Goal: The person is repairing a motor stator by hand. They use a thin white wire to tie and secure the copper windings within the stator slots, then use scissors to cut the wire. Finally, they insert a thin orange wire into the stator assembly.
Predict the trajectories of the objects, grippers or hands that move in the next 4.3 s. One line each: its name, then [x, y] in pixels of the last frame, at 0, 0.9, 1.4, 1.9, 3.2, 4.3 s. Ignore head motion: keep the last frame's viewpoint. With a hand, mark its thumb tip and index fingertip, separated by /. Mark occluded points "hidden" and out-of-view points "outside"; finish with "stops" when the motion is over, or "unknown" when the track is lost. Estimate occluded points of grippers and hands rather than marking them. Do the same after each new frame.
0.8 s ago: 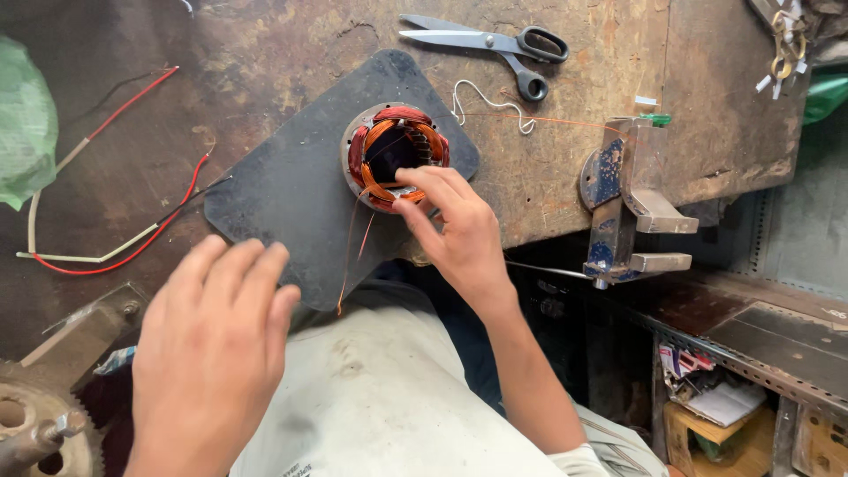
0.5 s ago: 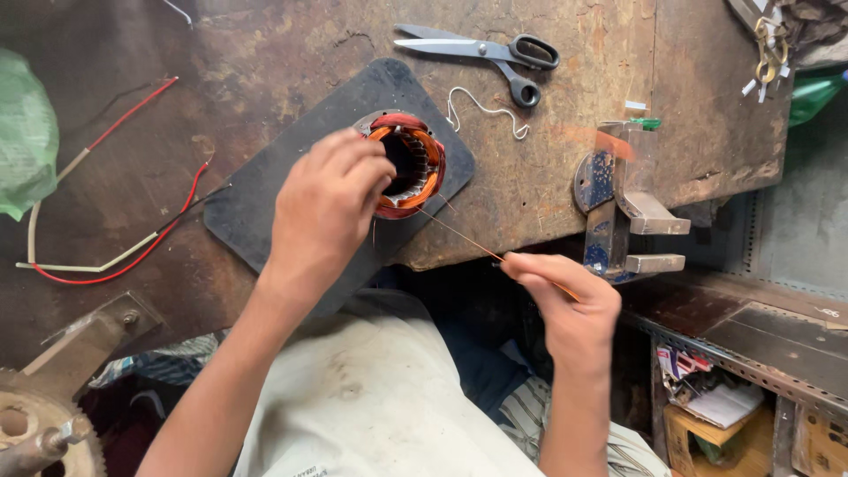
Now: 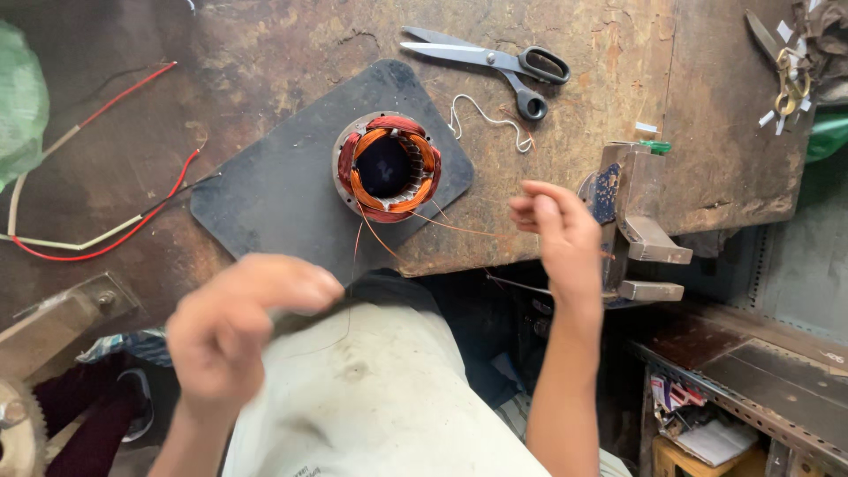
motor stator with copper windings: [386, 166] [386, 166] [386, 166] [360, 167] [379, 159] [374, 158]
thin orange copper lead wires: [477, 233] [420, 226] [381, 291] [383, 259] [381, 243] [389, 273]
left hand: [279, 304]/[323, 278] [379, 221]/[419, 232] [370, 333]/[364, 333] [375, 235]/[394, 225] [378, 224]/[397, 215] [378, 225]/[384, 220]
right hand: [544, 202]/[531, 187] [416, 253]/[420, 238] [398, 248]/[375, 245] [379, 276]/[379, 270] [381, 247]/[372, 246] [402, 240]/[394, 236]

